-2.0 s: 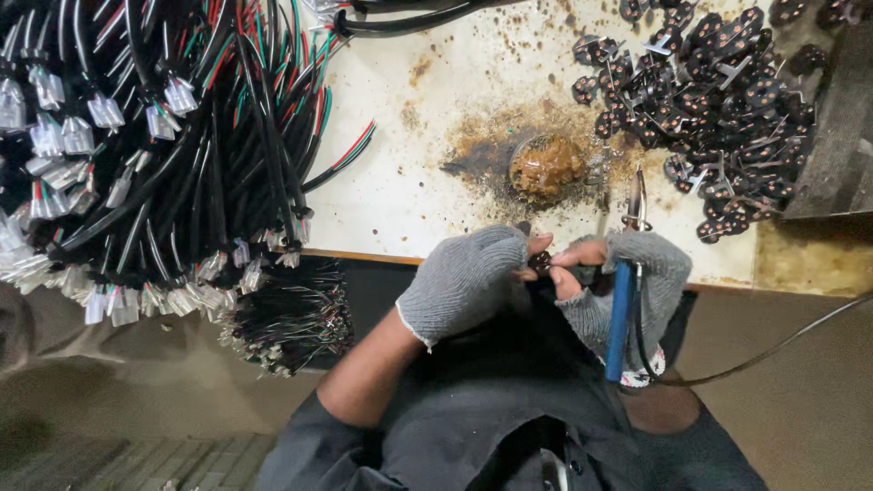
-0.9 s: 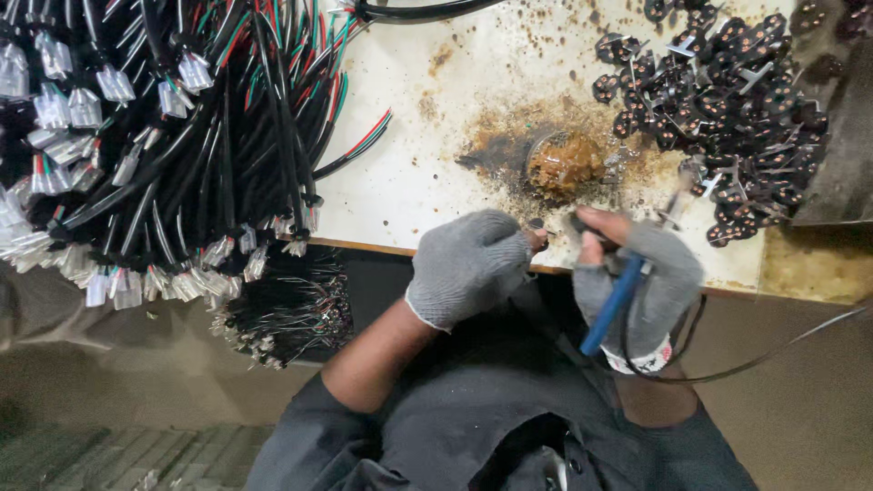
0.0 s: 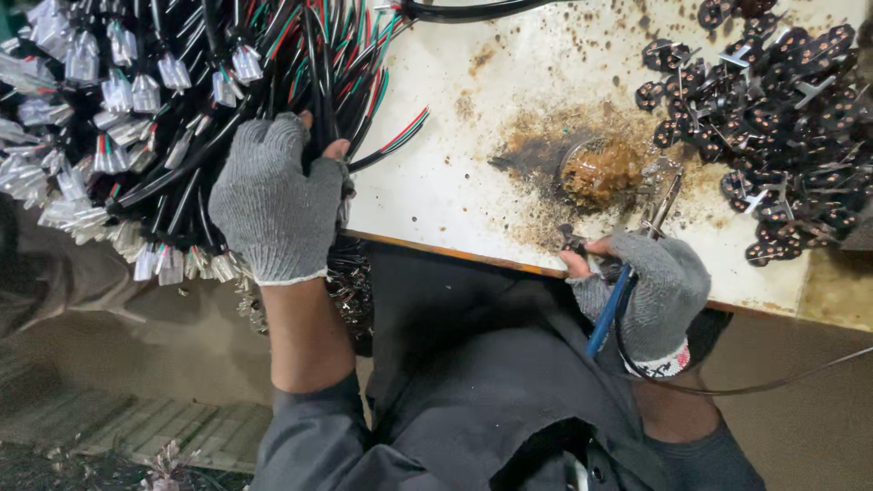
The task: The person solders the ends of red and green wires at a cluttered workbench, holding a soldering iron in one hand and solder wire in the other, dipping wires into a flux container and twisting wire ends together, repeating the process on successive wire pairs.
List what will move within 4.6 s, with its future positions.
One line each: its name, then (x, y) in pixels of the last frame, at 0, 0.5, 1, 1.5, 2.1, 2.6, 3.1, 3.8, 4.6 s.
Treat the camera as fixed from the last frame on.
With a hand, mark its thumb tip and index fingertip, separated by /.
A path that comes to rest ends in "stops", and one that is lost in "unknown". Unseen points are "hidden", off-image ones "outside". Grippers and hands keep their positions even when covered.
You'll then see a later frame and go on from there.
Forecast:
blue-handled soldering iron: (628, 273) (655, 292) (661, 314) (657, 317) (664, 324) (660, 289) (660, 292) (674, 304) (626, 280)
black cable with red and green wires: (325, 143) (432, 240) (514, 310) (522, 307) (508, 295) (506, 281) (509, 276) (495, 270) (505, 211)
left hand: (340, 149)/(300, 122) (414, 252)/(412, 240) (524, 327)/(537, 294) (550, 324)/(530, 312) (553, 310)/(551, 298) (557, 291)/(551, 278) (557, 284)/(556, 276) (556, 257)/(535, 256) (551, 202)/(525, 194)
right hand: (566, 258)/(598, 249) (574, 281)/(601, 255) (584, 301)/(596, 301) (575, 314)/(583, 306) (578, 303)/(589, 295) (571, 282)/(631, 259) (578, 286)/(624, 272) (594, 264)/(608, 264) (568, 257)/(597, 256)

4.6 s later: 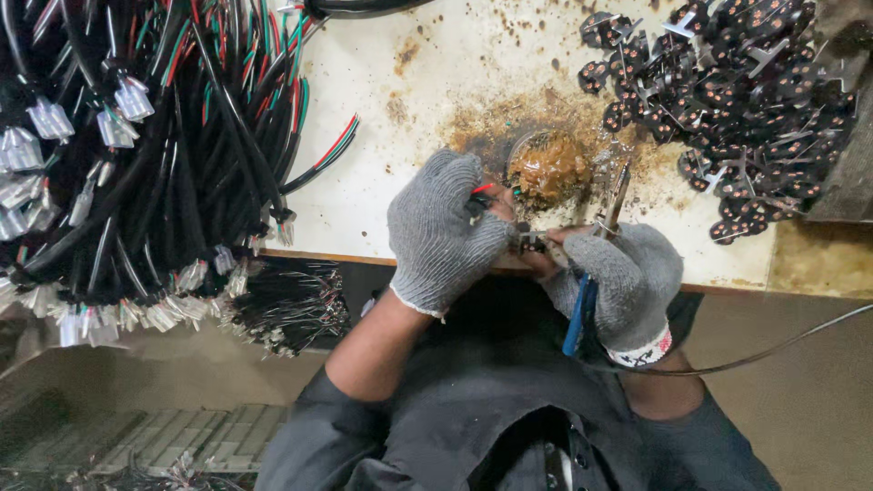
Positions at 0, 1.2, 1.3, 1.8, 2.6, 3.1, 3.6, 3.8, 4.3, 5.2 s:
blue-handled soldering iron: (593, 269) (607, 329) (606, 328) (595, 331) (610, 332) (595, 332) (608, 331) (606, 325) (601, 326) (599, 322)
black cable with red and green wires: (461, 211) (479, 260) stops
left hand: (508, 196)/(480, 192) (523, 269)/(514, 246) (522, 270)/(515, 246) (530, 271)/(511, 252) (526, 271)/(517, 246) stops
right hand: (534, 250)/(561, 248) (572, 321)/(577, 298) (573, 319)/(575, 295) (573, 320)/(570, 309) (580, 319)/(579, 297) (562, 329)/(564, 311) (573, 310)/(587, 296) (567, 303)/(582, 292) (566, 307)/(573, 298) (572, 309)/(565, 298)

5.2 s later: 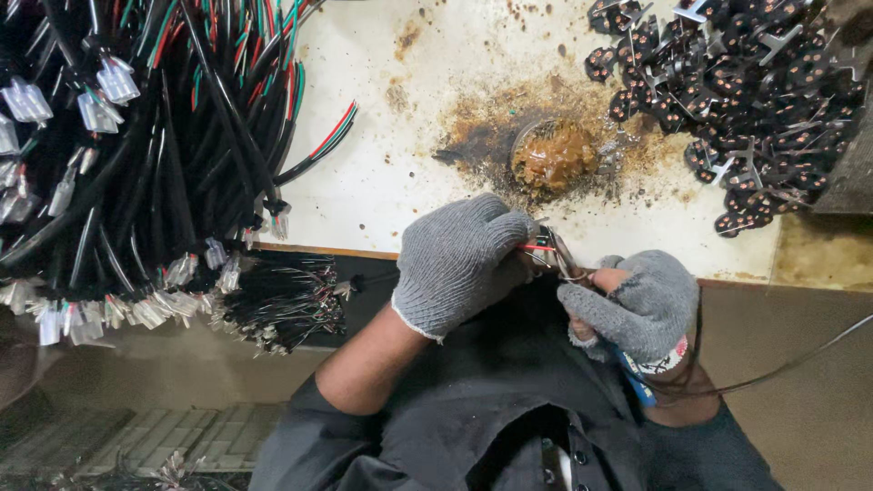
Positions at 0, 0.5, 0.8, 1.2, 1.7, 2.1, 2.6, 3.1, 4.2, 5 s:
blue-handled soldering iron: (600, 316) (643, 271) (630, 270) (628, 274) (637, 283) (666, 300) (663, 278) (646, 273) (593, 266) (605, 312)
black round contact plate: (543, 237) (543, 237) (539, 235) (535, 231) (531, 227) (517, 224) (490, 131) (484, 142) (523, 228) (526, 228)
black cable with red and green wires: (484, 255) (485, 254) (484, 257) (486, 261) (485, 270) (475, 271) (457, 199) (443, 208) (472, 253) (475, 251)
left hand: (528, 266)/(520, 241) (527, 259)/(524, 235) (534, 268)/(519, 242) (533, 275)/(523, 244) (528, 282)/(520, 272) (519, 265)/(499, 270) (502, 199)/(485, 197) (500, 206)/(477, 212) (515, 254)/(499, 239) (518, 245)/(495, 242)
right hand: (572, 304)/(565, 292) (606, 270)/(614, 236) (551, 269)/(597, 246) (545, 262)/(555, 250) (551, 274)/(619, 260) (570, 265)/(615, 258) (586, 235)/(598, 242) (568, 238)/(587, 232) (536, 250)/(547, 229) (552, 312)/(570, 272)

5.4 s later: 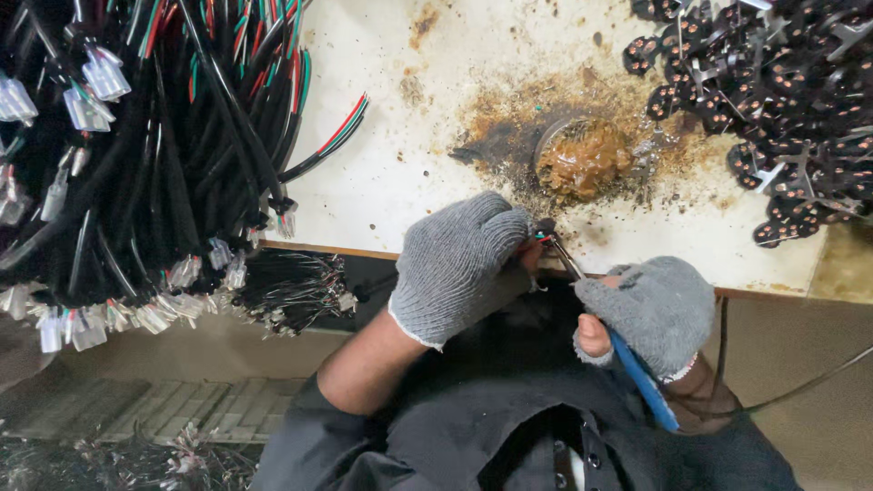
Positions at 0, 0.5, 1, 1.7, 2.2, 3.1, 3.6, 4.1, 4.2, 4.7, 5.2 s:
blue-handled soldering iron: (611, 331) (607, 329) (597, 326) (607, 330) (654, 272) (683, 279) (787, 188) (678, 308) (789, 284) (660, 305) (656, 292)
black cable with red and green wires: (491, 252) (491, 251) (493, 251) (492, 251) (485, 250) (429, 268) (485, 276) (485, 278) hidden hidden hidden
black round contact plate: hidden hidden hidden hidden hidden hidden (719, 151) (565, 280) (735, 257) (556, 275) (548, 262)
left hand: (536, 251)/(515, 246) (532, 252)/(517, 246) (533, 254)/(517, 245) (531, 253)/(519, 243) (534, 232)/(509, 233) (422, 275)/(422, 261) (552, 289)/(542, 264) (547, 297)/(544, 259) (454, 317)/(411, 211) (538, 291)/(559, 247) (546, 276)/(539, 255)
right hand: (586, 316)/(580, 290) (582, 313)/(571, 289) (570, 318)/(575, 311) (578, 311)/(582, 295) (610, 262)/(612, 234) (598, 239)/(621, 227) (711, 177)/(776, 170) (603, 269)/(635, 256) (686, 223)/(748, 222) (590, 274)/(634, 260) (573, 282)/(592, 263)

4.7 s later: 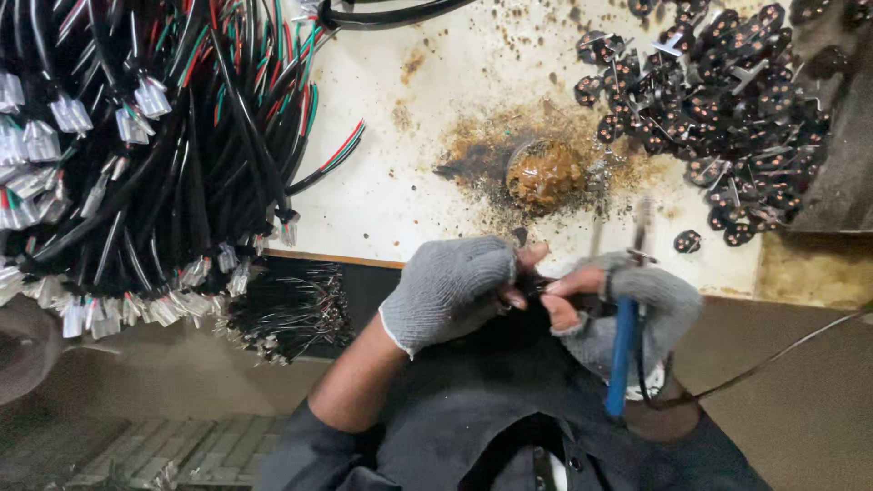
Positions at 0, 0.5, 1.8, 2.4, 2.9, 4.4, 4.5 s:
blue-handled soldering iron: (628, 308) (628, 303) (649, 304) (636, 313) (630, 317) (600, 353) (597, 352)
black round contact plate: (535, 284) (529, 276) (530, 246) stops
black cable with red and green wires: hidden hidden (430, 280) (485, 295) (478, 291) (480, 271) (481, 270)
left hand: (520, 301)/(537, 259) (527, 289)/(521, 269) (402, 291)/(389, 288) (531, 308)/(518, 293) (525, 306)/(513, 299) (514, 288)/(501, 265) (515, 286)/(502, 263)
right hand: (565, 282)/(602, 268) (553, 296)/(570, 278) (560, 288)/(587, 266) (555, 299)/(570, 283) (545, 304)/(553, 295) (565, 340)/(573, 316) (564, 341)/(572, 321)

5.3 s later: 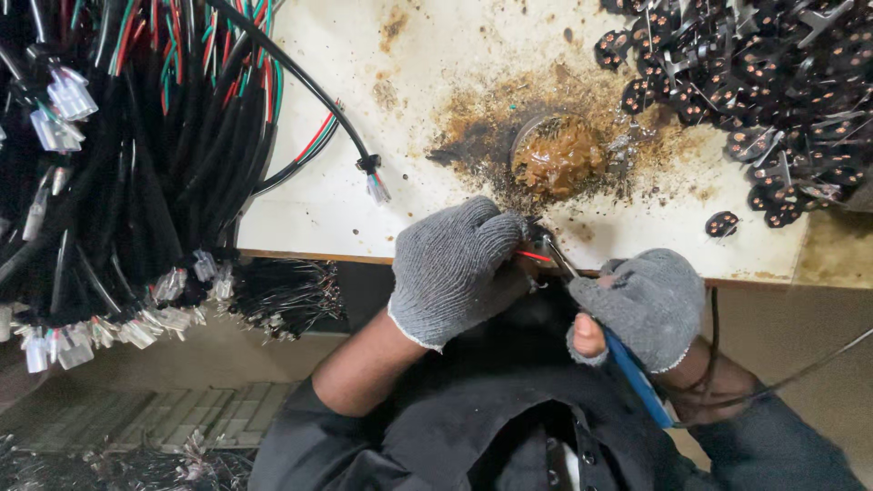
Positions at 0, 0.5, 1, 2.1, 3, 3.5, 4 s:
blue-handled soldering iron: (607, 331) (591, 330) (622, 325) (625, 293) (637, 300) (634, 321) (681, 268)
black round contact plate: (537, 233) (537, 233) (537, 233) (536, 252) (544, 262) (490, 234) (447, 127)
black cable with red and green wires: (486, 255) (488, 256) (490, 253) (483, 275) (486, 289) (476, 310) (437, 212)
left hand: (529, 271)/(515, 246) (530, 265)/(518, 243) (533, 264)/(520, 241) (526, 286)/(516, 253) (515, 307)/(522, 276) (519, 322)/(514, 305) (499, 201)/(479, 204)
right hand: (570, 319)/(571, 301) (572, 328)/(571, 308) (580, 298)/(593, 284) (587, 283)/(565, 265) (541, 298)/(560, 289) (543, 318)/(562, 313) (587, 247)/(597, 241)

